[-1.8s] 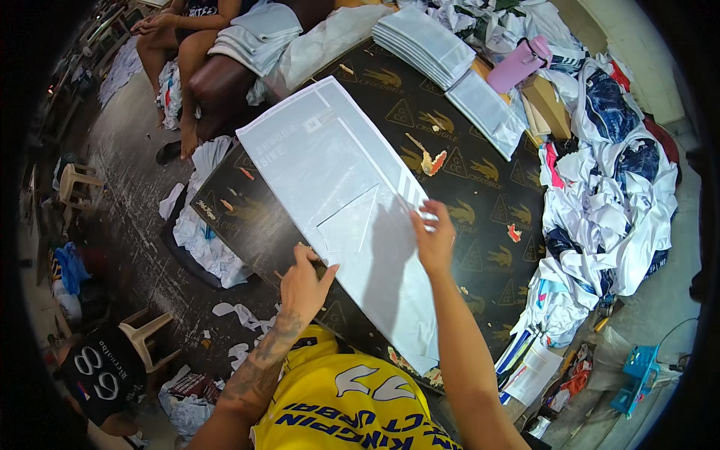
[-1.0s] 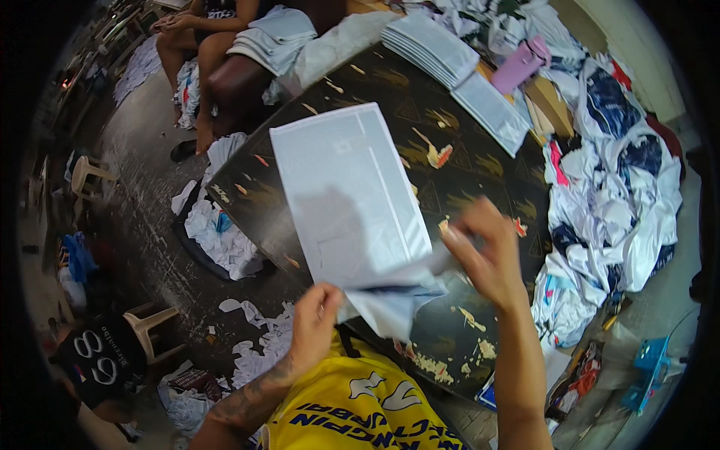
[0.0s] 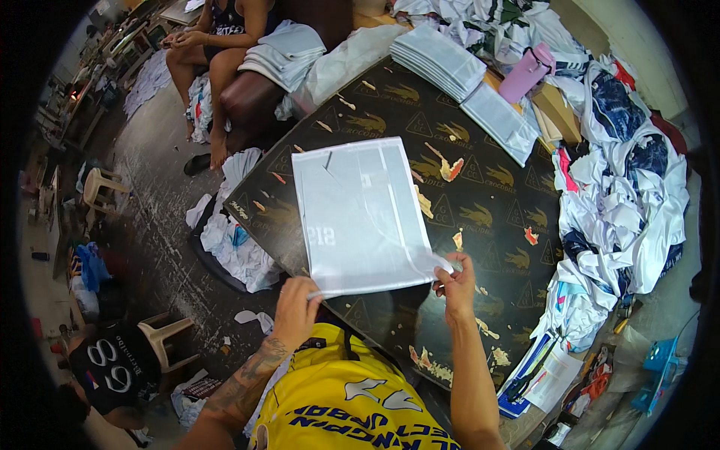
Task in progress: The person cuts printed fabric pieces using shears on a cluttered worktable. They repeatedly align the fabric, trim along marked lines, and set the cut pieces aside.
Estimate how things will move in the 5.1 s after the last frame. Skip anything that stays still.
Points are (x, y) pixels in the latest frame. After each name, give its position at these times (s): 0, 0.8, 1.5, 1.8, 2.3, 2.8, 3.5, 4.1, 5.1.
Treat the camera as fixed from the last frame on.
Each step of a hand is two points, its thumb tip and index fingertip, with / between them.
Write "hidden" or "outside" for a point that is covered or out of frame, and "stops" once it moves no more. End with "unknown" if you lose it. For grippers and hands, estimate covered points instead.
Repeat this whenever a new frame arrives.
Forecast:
folded pale grey-white cut fabric: (362, 219) (399, 139) (441, 57) stops
navy and white PHANTOM jersey panel: (644, 234) (644, 234) (644, 234) (644, 234) (657, 243) (495, 241) (410, 181) (372, 238) (464, 188)
navy and white SILVANO 25 jersey panel: hidden hidden hidden hidden hidden (417, 298) (195, 214) hidden (313, 236)
left hand: (322, 293)/(318, 285) (358, 101)/(352, 93) (394, 38)/(389, 34) (422, 186)/(434, 164) (435, 189)/(442, 160) (386, 264)/(384, 263) (220, 322)/(226, 303) (314, 175)/(316, 136) (393, 384)/(423, 369)
right hand: (434, 266)/(439, 263) (454, 132)/(461, 130) (484, 110)/(494, 114) (575, 206)/(581, 214) (633, 260)/(633, 257) (454, 347)/(469, 338) (523, 326)/(527, 302) (380, 342)/(418, 327) (505, 384)/(516, 385)

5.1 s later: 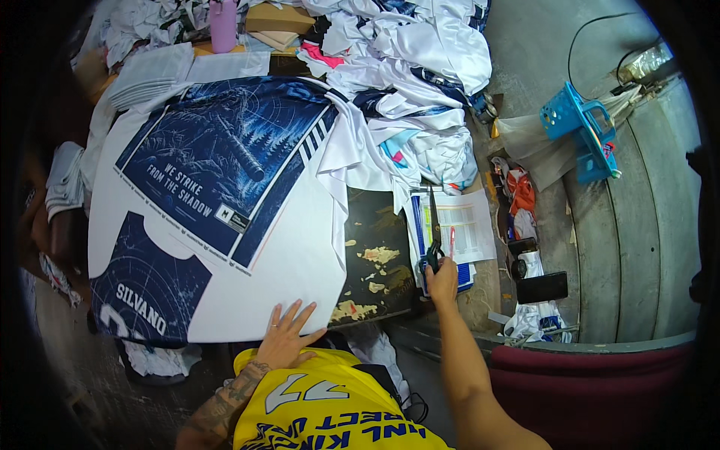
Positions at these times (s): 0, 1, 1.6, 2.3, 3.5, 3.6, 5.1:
navy and white PHANTOM jersey panel: (231, 152) (236, 172) (227, 166) (348, 25) stops
navy and white SILVANO 25 jersey panel: (141, 298) (148, 297) (149, 303) (154, 310) (126, 285) (139, 291) (90, 352)
large dark-handled shears: (434, 242) (330, 320) (283, 297) (216, 260) (125, 187) (124, 193) (443, 242)
left hand: (313, 355)/(322, 324) (302, 341)/(302, 336) (301, 346)/(299, 335) (287, 328)/(297, 320) (143, 246)/(127, 233) (181, 286)/(167, 264) (64, 335)/(63, 312)
right hand: (430, 267)/(442, 258) (348, 351)/(366, 340) (296, 333)/(325, 321) (215, 288)/(248, 284) (114, 201)/(137, 208) (110, 204)/(130, 211) (181, 385)/(175, 365)

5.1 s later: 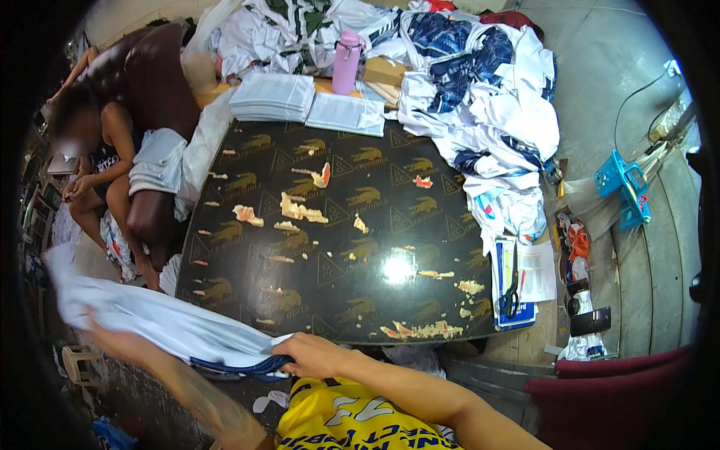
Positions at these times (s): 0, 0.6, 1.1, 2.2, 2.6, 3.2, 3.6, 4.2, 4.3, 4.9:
navy and white SILVANO 25 jersey panel: (174, 324) (307, 287) (327, 288) (328, 242) (334, 298) (335, 267) (328, 271) (328, 259) (327, 258) (336, 246)
left hand: (145, 299)/(146, 278) (231, 268)/(212, 250) (242, 187)/(225, 169) (235, 338)/(247, 327) (155, 345)/(134, 327) (208, 197)/(200, 197) (208, 189)/(197, 189) (224, 196)/(209, 179) (252, 184)/(240, 163) (416, 236)/(408, 210)
right hand: (278, 375)/(274, 356) (445, 330)/(463, 311) (419, 217)/(431, 194) (447, 341)/(430, 332) (511, 351)/(522, 340) (471, 210)/(472, 219) (453, 201)/(456, 211) (458, 294)/(463, 293) (448, 318)/(456, 319) (448, 319)/(450, 325)

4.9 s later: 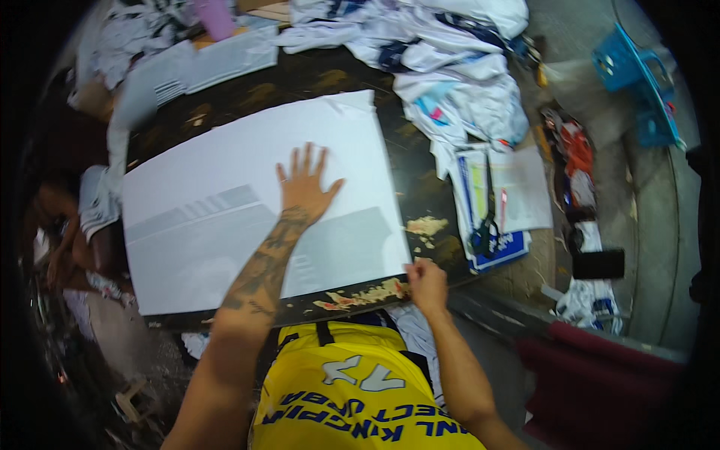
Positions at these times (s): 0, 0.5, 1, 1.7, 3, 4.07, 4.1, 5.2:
navy and white PHANTOM jersey panel: (360, 17) (360, 17) (360, 17) outside (178, 412) (234, 382) (230, 377) (197, 244)
left hand: (342, 173)/(325, 143) (172, 259)/(153, 252) (161, 191)/(148, 172) (169, 241)/(160, 229) unknown
right hand: (409, 265)/(415, 272) (370, 206)/(373, 191) (333, 157)/(336, 145) (356, 15)/(363, 1) (329, 316)/(323, 310) (480, 314)/(477, 306) (487, 306)/(484, 298) (396, 114)/(412, 114)

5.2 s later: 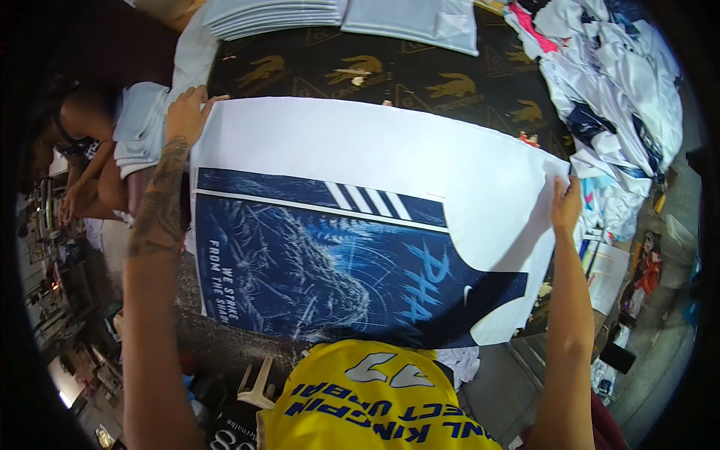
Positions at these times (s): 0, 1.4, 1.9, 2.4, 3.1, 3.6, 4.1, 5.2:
navy and white PHANTOM jersey panel: (349, 264) (379, 315) (397, 250) (399, 235) (423, 240) (395, 231) (358, 219) (360, 236)
left hand: (210, 99)/(204, 94) (194, 313)/(189, 298) (243, 120)/(239, 123) (262, 92)/(254, 93) (460, 316)/(472, 303) (339, 276)/(316, 250) (224, 249)/(220, 254) (196, 262)/(191, 262)
right hand: (559, 176)/(567, 177) (510, 375)/(523, 361) (575, 239)/(571, 250) (555, 191)/(556, 199) (510, 309)/(512, 311) (508, 311)/(513, 315) (523, 308)/(528, 317) (541, 312)/(542, 317)

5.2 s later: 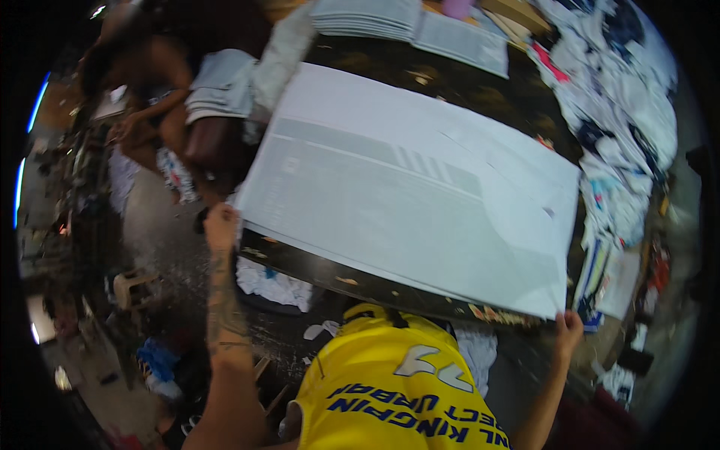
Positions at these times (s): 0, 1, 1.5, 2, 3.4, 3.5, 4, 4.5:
navy and white PHANTOM jersey panel: (405, 202) (458, 216) (486, 224) (477, 220) (402, 204) (401, 202) (400, 208) (419, 210)
left hand: (236, 212)/(230, 210) (512, 249)/(531, 231) (547, 203)/(549, 200) (435, 278)/(440, 270) (247, 222)/(249, 224) (247, 218)/(240, 218) (248, 231)/(238, 223) (280, 221)/(255, 201)
right hand: (560, 313)/(561, 318) (529, 308)/(532, 302) (531, 318)/(532, 325) (557, 283)/(556, 296) (519, 301)/(514, 309) (542, 299)/(540, 308) (553, 305)/(566, 299) (567, 310)/(576, 310)

